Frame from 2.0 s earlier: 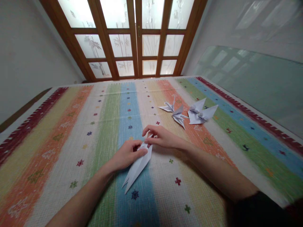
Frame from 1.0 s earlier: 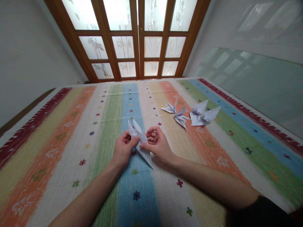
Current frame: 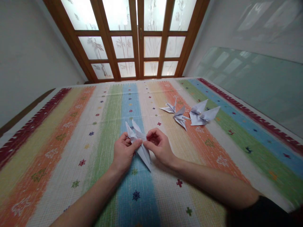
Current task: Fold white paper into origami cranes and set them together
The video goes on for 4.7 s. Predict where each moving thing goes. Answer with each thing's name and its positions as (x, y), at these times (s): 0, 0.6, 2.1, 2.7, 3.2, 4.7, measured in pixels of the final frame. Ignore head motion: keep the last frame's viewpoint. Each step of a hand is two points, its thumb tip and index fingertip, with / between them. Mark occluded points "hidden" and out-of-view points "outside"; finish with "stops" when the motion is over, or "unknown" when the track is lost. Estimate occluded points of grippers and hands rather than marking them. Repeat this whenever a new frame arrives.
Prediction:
partly folded white paper crane: (140, 144) (145, 153) (146, 156) (143, 156) (143, 157) (142, 138)
left hand: (143, 140)/(136, 138) (152, 147)/(145, 144) (150, 149)/(147, 143) (148, 143)/(146, 140) (146, 142)/(145, 144) (142, 145)/(141, 141)
right hand: (142, 141)/(147, 138) (144, 136)/(145, 137) (146, 133)/(146, 133) (140, 141)/(141, 140) (145, 136)/(148, 133) (152, 134)/(152, 133)

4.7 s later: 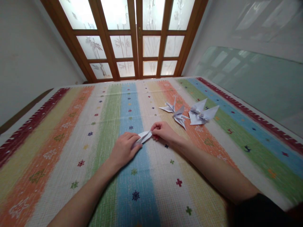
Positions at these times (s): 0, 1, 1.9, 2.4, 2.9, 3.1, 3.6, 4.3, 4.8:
partly folded white paper crane: (142, 137) (138, 139) (140, 142) (141, 143) (141, 143) (140, 143) (139, 142) (136, 137) (134, 135)
left hand: (141, 145)/(141, 140) (137, 142)/(139, 143) (137, 147)/(141, 139) (138, 148)/(142, 138) (140, 150)/(143, 138) (141, 151)/(143, 139) (142, 152)/(139, 135) (133, 142)/(131, 142) (132, 141)/(130, 139)
right hand: (151, 133)/(152, 133) (150, 134)/(152, 138) (150, 143)/(150, 142) (149, 142)/(150, 143) (150, 146)/(148, 144) (145, 155)/(140, 141) (152, 168)/(146, 143) (157, 144)/(159, 131) (137, 144)/(136, 135)

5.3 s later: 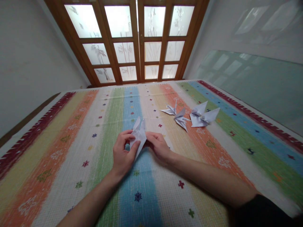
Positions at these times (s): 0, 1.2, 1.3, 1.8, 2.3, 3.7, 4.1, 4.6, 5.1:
partly folded white paper crane: (139, 137) (140, 143) (139, 143) (139, 140) (140, 140) (139, 141) (135, 132) (134, 139) (138, 141)
left hand: (137, 141)/(134, 138) (142, 146)/(138, 140) (142, 146)/(138, 141) (139, 141)/(135, 147) (141, 143)/(136, 139) (137, 140)/(133, 142) (140, 143)/(135, 136) (132, 135)/(127, 137) (134, 138)/(137, 137)
right hand: (143, 135)/(139, 142) (143, 146)/(141, 138) (142, 148)/(142, 140) (139, 144)/(144, 143) (140, 146)/(143, 141) (140, 141)/(146, 132) (141, 145)/(136, 136) (145, 144)/(135, 135) (140, 144)/(138, 143)

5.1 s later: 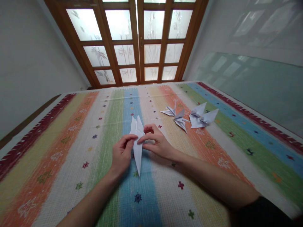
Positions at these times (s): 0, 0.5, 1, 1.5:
left hand: (134, 139)/(137, 138) (141, 148)/(139, 139) (143, 148)/(140, 143) (143, 148)/(141, 147)

